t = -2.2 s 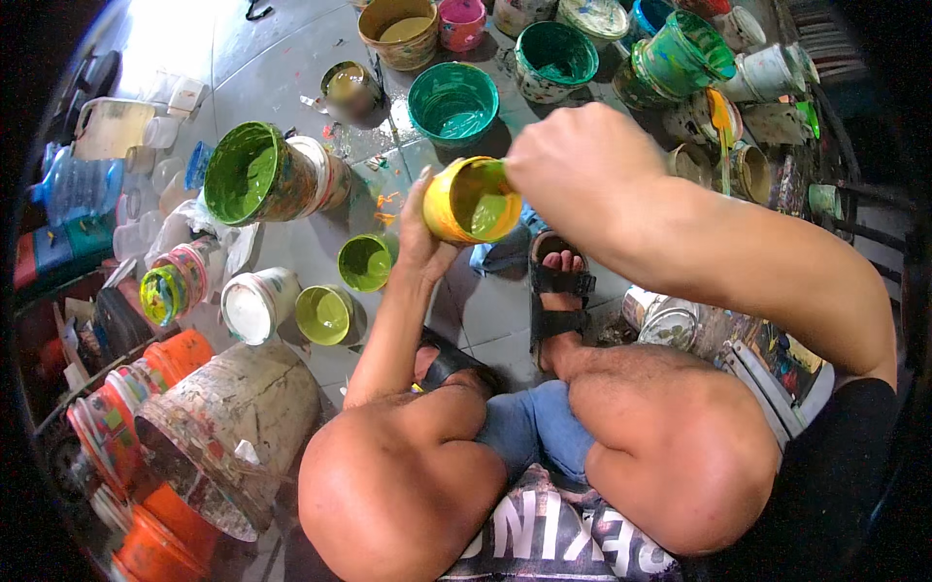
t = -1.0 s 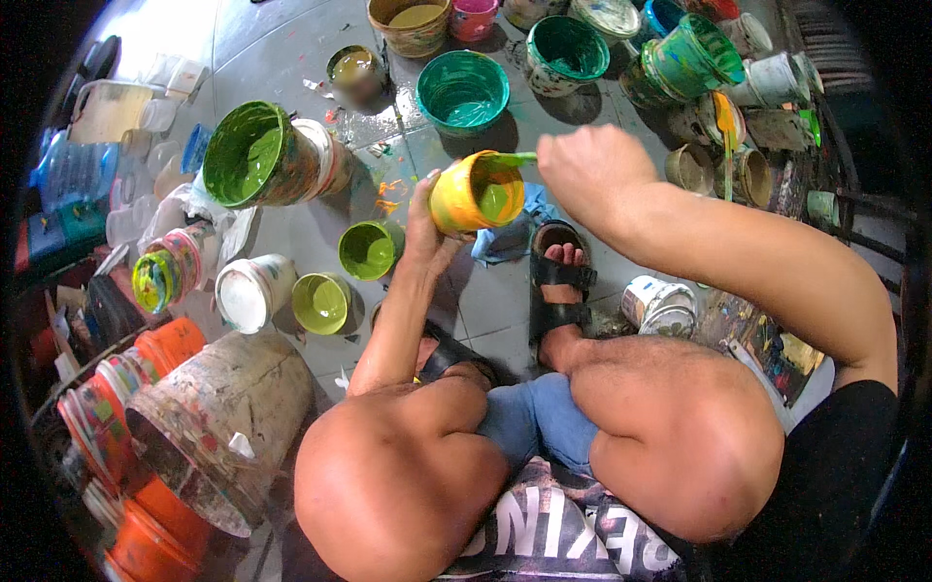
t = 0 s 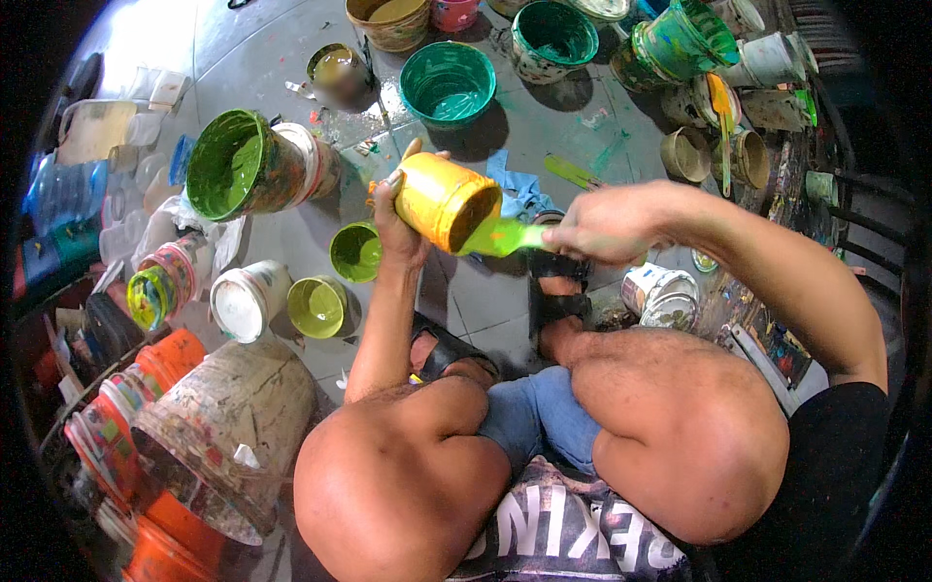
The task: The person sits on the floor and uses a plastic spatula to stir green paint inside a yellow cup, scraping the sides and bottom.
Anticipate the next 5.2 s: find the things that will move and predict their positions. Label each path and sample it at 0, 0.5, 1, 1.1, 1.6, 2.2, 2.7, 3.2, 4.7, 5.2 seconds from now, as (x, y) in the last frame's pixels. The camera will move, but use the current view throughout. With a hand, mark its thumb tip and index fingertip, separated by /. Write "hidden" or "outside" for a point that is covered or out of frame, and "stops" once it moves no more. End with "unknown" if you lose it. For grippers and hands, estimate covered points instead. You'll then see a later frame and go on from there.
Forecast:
yellow paint cup: (447, 202) (463, 197) (488, 187) (480, 185) (448, 206) (474, 206) (465, 209) (466, 204) (482, 215) (475, 205)
green plastic spatula: (521, 237) (513, 199) (539, 133) (538, 139) (528, 246) (507, 233) (476, 207) (486, 167) (505, 247) (515, 209)
left hand: (391, 172)/(421, 143) (420, 169)/(464, 166) (439, 165)/(476, 167) (424, 166)/(457, 163) (386, 172)/(432, 148) (431, 180)/(468, 169) (435, 185)/(466, 178) (420, 191)/(460, 178) (431, 186)/(461, 184) (423, 190)/(457, 176)
right hand: (547, 242)/(587, 263) (553, 226)/(564, 203) (588, 130)/(594, 114) (578, 144)/(593, 134) (535, 244)/(573, 284) (575, 266)/(572, 257) (526, 238)/(533, 233) (553, 199)/(555, 189) (558, 280)/(569, 271) (566, 238)/(583, 226)

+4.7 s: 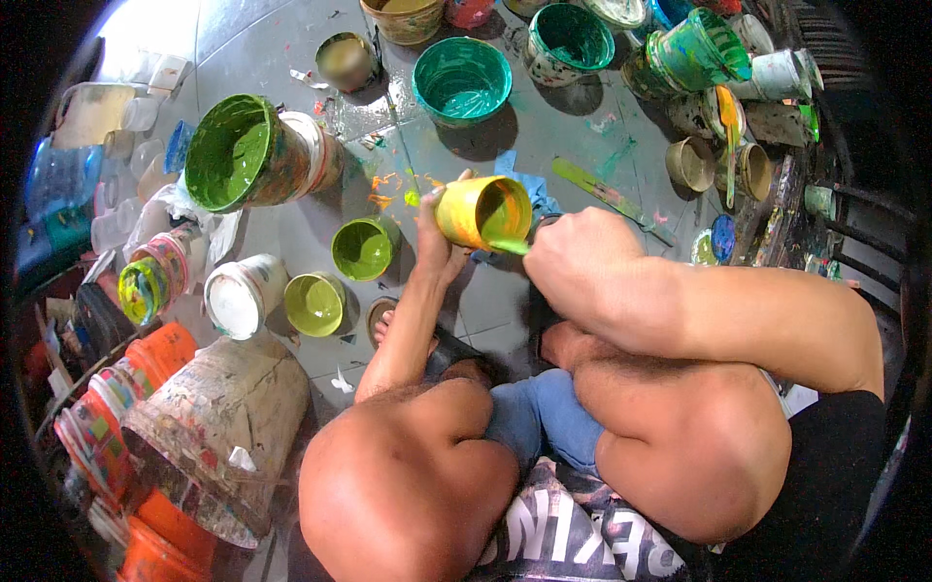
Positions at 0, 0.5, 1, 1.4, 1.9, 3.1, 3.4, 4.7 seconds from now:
yellow paint cup: (484, 212) (476, 202) (479, 206) (469, 225) (470, 217) (482, 198) (469, 191) (493, 195)
green plastic spatula: (513, 246) (524, 208) (532, 171) (509, 156) (486, 135) (534, 133) (508, 218) (501, 115)
left hand: (433, 182)/(463, 180) (425, 186)/(459, 172) (430, 192)/(465, 181) (433, 190)/(479, 179) (428, 185)/(477, 181) (444, 180)/(485, 178) (427, 173)/(467, 172) (437, 181)/(482, 181)
right hand: (565, 280)/(577, 271) (575, 238)/(591, 227) (558, 242)/(572, 239) (523, 144)/(532, 155) (474, 78)/(476, 133) (502, 142)/(512, 171) (478, 198)/(518, 218) (524, 109)/(544, 149)

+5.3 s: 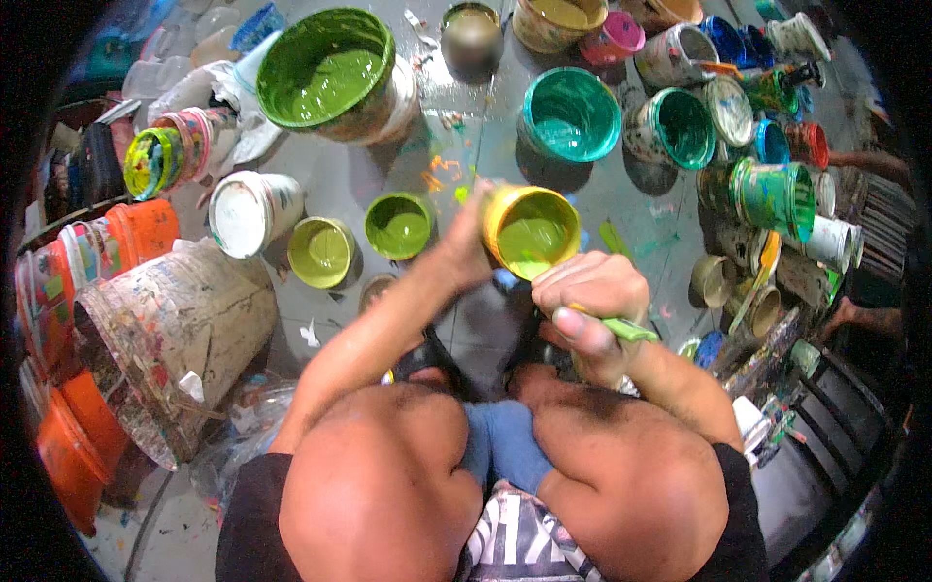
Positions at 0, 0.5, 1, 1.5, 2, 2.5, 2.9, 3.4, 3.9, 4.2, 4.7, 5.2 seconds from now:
yellow paint cup: (530, 231) (529, 236) (531, 239) (539, 230) (543, 243) (539, 242) (533, 242) (525, 236) (524, 228) (508, 229) (512, 223) (508, 214)
green plastic spatula: (582, 310) (581, 309) (612, 278) (575, 296) (597, 296) (575, 328) (594, 305) (624, 256) (634, 247) (639, 244) (612, 271) (645, 252)
left hand: (503, 175)/(543, 197) (499, 184)/(554, 202) (505, 205)/(553, 218) (508, 193)/(556, 202) (521, 210)/(554, 223) (517, 199)/(560, 216) (517, 197)/(555, 212) (496, 195)/(531, 208) (486, 186)/(518, 179) (476, 186)/(509, 182) (467, 181)/(507, 178) (481, 185)/(531, 199)
right hand: (581, 301)/(579, 288) (561, 305)/(576, 299) (681, 324)/(680, 331) (536, 347)/(574, 341) (575, 335)/(608, 333) (526, 338)/(564, 338) (553, 313)/(574, 301) (595, 245)/(587, 266) (658, 228)/(649, 257) (673, 225)/(663, 265) (696, 223)/(674, 262) (749, 237)/(717, 287)

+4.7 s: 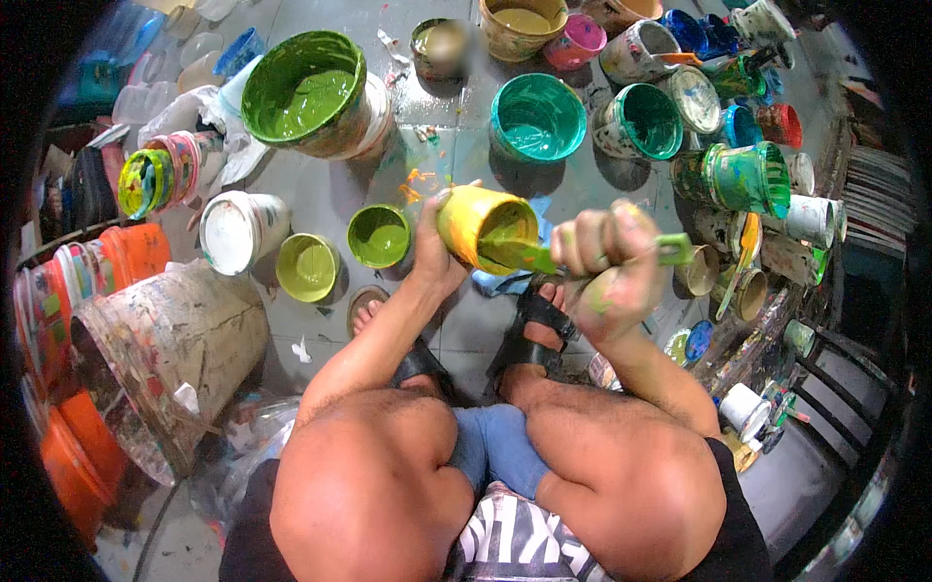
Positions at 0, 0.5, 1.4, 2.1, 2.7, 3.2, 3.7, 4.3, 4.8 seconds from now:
yellow paint cup: (488, 230) (483, 221) (514, 256) (493, 228) (497, 247) (506, 245) (493, 242) stops
green plastic spatula: (575, 256) (600, 230) (528, 333) (541, 298) (562, 253) (574, 222) (566, 217) (558, 214) (566, 216)
left hand: (442, 192)/(481, 188) (455, 196)/(503, 205) (493, 219)/(532, 241) (463, 186)/(513, 195) (471, 204)/(516, 212) (470, 203)/(516, 211) (460, 211)/(501, 216) (457, 200)/(499, 205) (459, 206)/(496, 213)
right hand: (650, 200)/(637, 242) (699, 200)/(677, 256) (493, 357)/(536, 340) (519, 311)/(539, 310) (563, 220)/(576, 257) (581, 200)/(576, 233) (591, 176)/(595, 218) (613, 157)/(613, 205) (601, 166)/(600, 210)

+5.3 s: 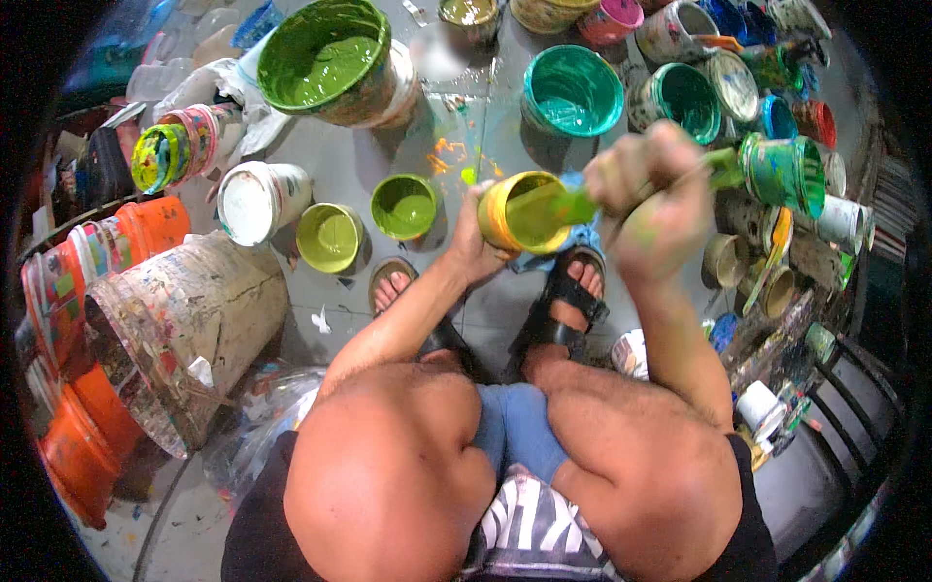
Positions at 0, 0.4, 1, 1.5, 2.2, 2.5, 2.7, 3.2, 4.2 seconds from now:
yellow paint cup: (524, 214) (534, 223) (529, 239) (525, 203) (519, 161) (520, 154) (506, 151) (503, 162) (471, 167)
green plastic spatula: (597, 196) (609, 207) (624, 234) (649, 241) (615, 191) (637, 163) (617, 180) (567, 250) (598, 227)
left hand: (490, 187)/(534, 191) (495, 183)/(547, 191) (500, 193)/(544, 208) (474, 149)/(515, 151) (472, 107)/(498, 98) (472, 106)/(494, 92) (459, 101)/(487, 82) (457, 100)/(508, 88) (437, 121)/(485, 119)
right hand: (644, 158)/(641, 202) (649, 158)/(643, 207) (663, 225)/(659, 270) (649, 257)/(644, 270) (648, 226)/(655, 210) (687, 215)/(684, 194) (652, 210)/(664, 207) (595, 264)/(613, 301) (628, 252)/(647, 279)

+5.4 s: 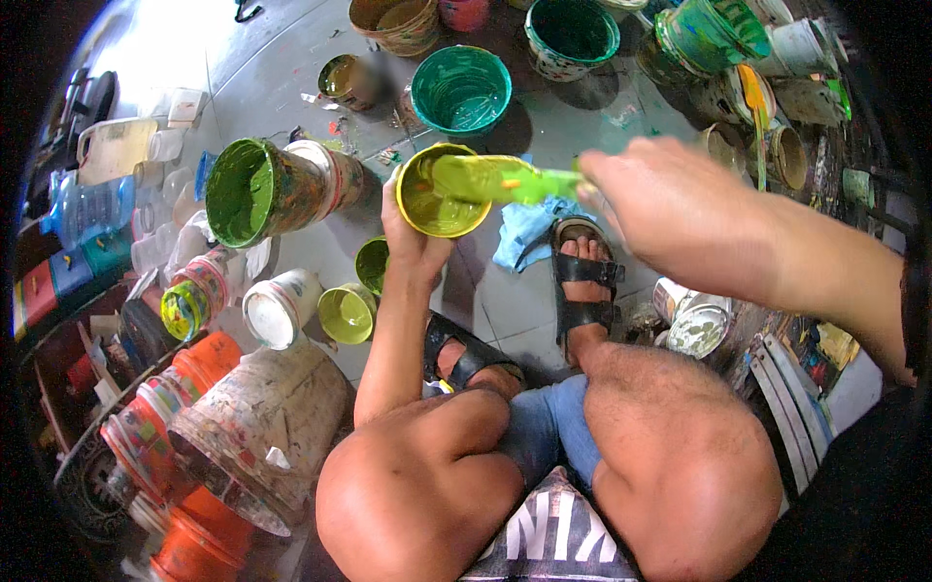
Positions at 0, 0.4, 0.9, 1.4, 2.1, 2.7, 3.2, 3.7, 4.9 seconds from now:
yellow paint cup: (444, 191) (476, 189) (445, 171) (438, 202) (463, 177) (442, 188) (463, 187) (467, 192) (499, 203)
green plastic spatula: (536, 182) (502, 144) (512, 134) (523, 248) (552, 160) (472, 214) (501, 184) (492, 156) (541, 181)
left hand: (397, 171)/(438, 154) (420, 161)/(475, 158) (374, 161)/(396, 130) (364, 169)/(404, 128) (402, 158)/(445, 143) (398, 163)/(442, 149) (404, 175)/(442, 153) (417, 179)/(455, 158) (438, 183)/(475, 173)
right hand: (581, 208)/(584, 191) (565, 123)/(550, 101) (575, 146)/(574, 135) (521, 243)/(565, 277) (614, 182)/(616, 157) (572, 236)/(564, 218) (558, 220)/(559, 213) (573, 178)/(576, 166) (593, 210)/(602, 191)

